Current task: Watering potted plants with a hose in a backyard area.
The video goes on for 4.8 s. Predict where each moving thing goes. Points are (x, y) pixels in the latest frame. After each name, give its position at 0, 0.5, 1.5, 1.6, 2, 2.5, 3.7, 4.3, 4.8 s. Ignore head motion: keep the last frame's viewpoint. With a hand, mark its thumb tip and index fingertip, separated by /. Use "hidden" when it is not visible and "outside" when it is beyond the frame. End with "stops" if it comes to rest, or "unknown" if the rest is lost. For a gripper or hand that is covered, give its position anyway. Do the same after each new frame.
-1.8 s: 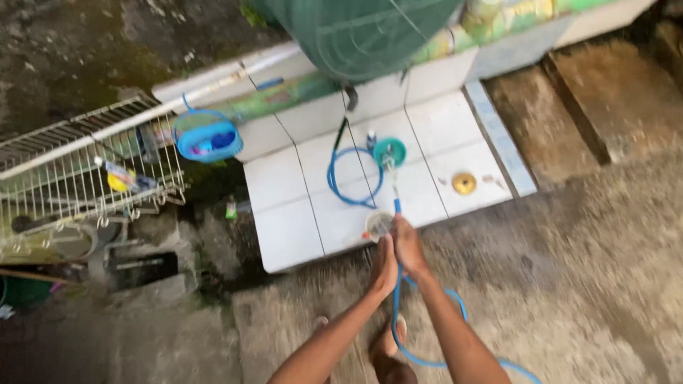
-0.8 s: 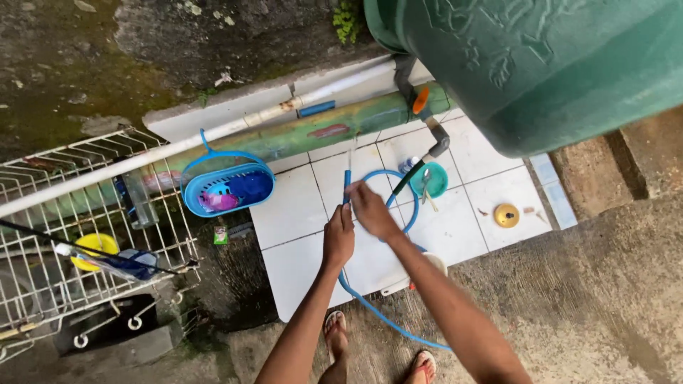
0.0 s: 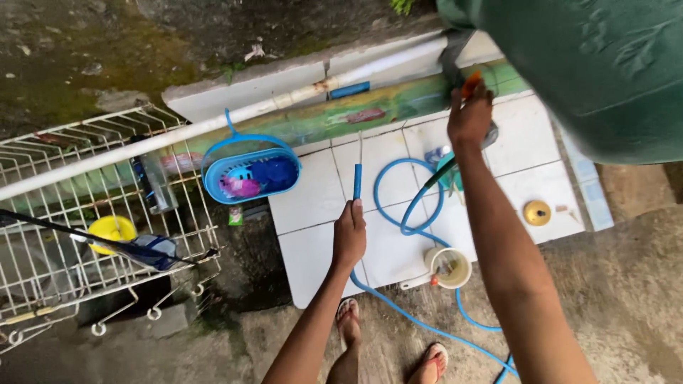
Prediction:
blue garden hose: (357, 187) (362, 189) (361, 191) (362, 191) (360, 193) (361, 192) (379, 197) (398, 205) (388, 208)
orange valve handle: (471, 84) (472, 75) (458, 81) (459, 82) (456, 87) (450, 86) (458, 64) (458, 64) (457, 83)
left hand: (358, 201)/(363, 214) (361, 203)/(365, 217) (360, 207)/(364, 224) (360, 206)/(364, 223) (359, 208)/(364, 224) (361, 207)/(364, 223) (376, 213)/(379, 227) (397, 223)/(399, 223) (386, 225)/(388, 237)
right hand: (455, 90)/(479, 78) (459, 81)/(475, 72) (470, 94)/(459, 68) (466, 94)/(459, 69) (464, 94)/(463, 77) (456, 94)/(461, 78) (407, 184)/(403, 180) (404, 215)/(392, 214) (450, 107)/(458, 83)

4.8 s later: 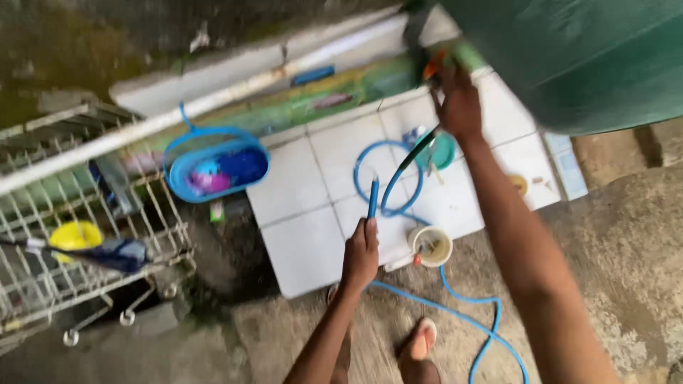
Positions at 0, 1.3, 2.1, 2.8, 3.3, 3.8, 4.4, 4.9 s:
blue garden hose: (372, 202) (366, 207) (385, 215) (456, 224) (623, 290) outside outside outside
orange valve handle: (433, 66) (422, 65) (461, 53) (461, 53) hidden hidden hidden hidden
left hand: (370, 220)/(374, 232) (367, 225)/(371, 237) (386, 233)/(387, 240) (458, 254)/(453, 245) (616, 326)/(600, 326) outside outside outside
right hand: (432, 87)/(439, 60) (427, 81)/(426, 51) (397, 188)/(388, 211) (461, 237)/(444, 242) (627, 308)/(601, 295) outside outside outside

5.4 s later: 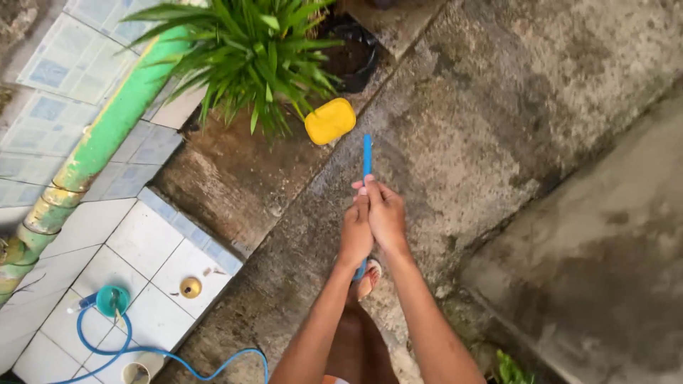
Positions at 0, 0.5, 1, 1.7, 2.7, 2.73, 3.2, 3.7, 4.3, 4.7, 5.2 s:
blue garden hose: (367, 160) (349, 72) (362, 10) outside outside outside outside outside outside outside outside
left hand: (363, 194)/(378, 212) (354, 112)/(370, 134) (367, 45)/(390, 72) outside outside outside outside outside outside outside outside
right hand: (372, 178)/(356, 187) (361, 83)/(348, 99) (372, 21)/(360, 44) outside outside outside outside outside outside outside outside

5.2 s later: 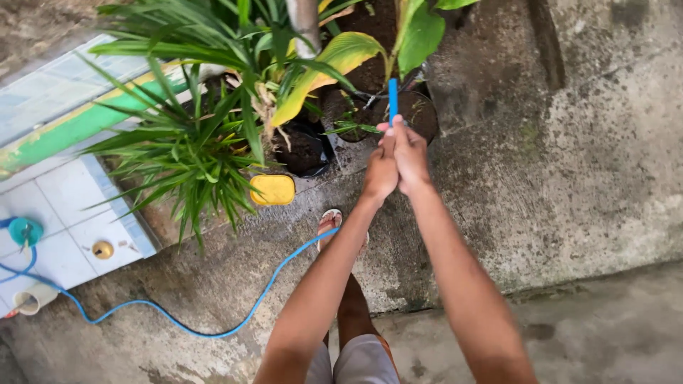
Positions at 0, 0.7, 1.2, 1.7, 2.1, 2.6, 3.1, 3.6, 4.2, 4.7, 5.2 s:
blue garden hose: (393, 102) (386, 93) (384, 92) (384, 89) (384, 87) (387, 84) (393, 77) (374, 93) (251, 164) (193, 178) (200, 175)
left hand: (389, 137)/(404, 158) (383, 125)/(402, 146) (381, 123)/(401, 146) (379, 122)/(397, 139) (378, 121)/(395, 140) (380, 118)/(395, 136) (387, 110)/(404, 129) (371, 128)/(389, 143) (256, 196)/(282, 207) (206, 210)/(234, 223) (209, 207)/(236, 221)
right hand: (400, 119)/(381, 130) (391, 107)/(375, 120) (388, 105)/(372, 119) (389, 105)/(373, 118) (388, 104)/(369, 117) (391, 99)/(372, 113) (396, 92)/(379, 105) (377, 109)/(362, 123) (250, 180)/(245, 193) (194, 197)/(191, 208) (198, 193)/(195, 204)

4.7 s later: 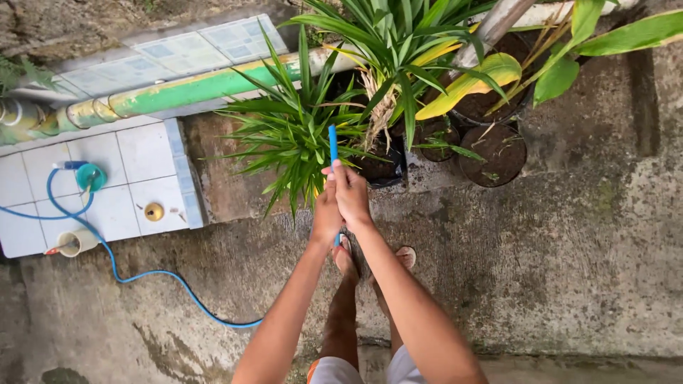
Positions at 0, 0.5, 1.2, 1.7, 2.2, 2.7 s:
blue garden hose: (333, 147) (339, 146) (333, 147) (366, 166) (381, 174) (405, 178)
left hand: (331, 180)/(347, 200) (333, 178)/(349, 198) (329, 179)/(346, 198) (359, 196)/(371, 213) (371, 203)/(382, 224) (395, 208)/(403, 226)
right hand: (338, 164)/(324, 174) (342, 161)/(329, 172) (337, 162)/(324, 173) (369, 183)/(354, 191) (384, 190)/(368, 197) (408, 194)/(392, 200)

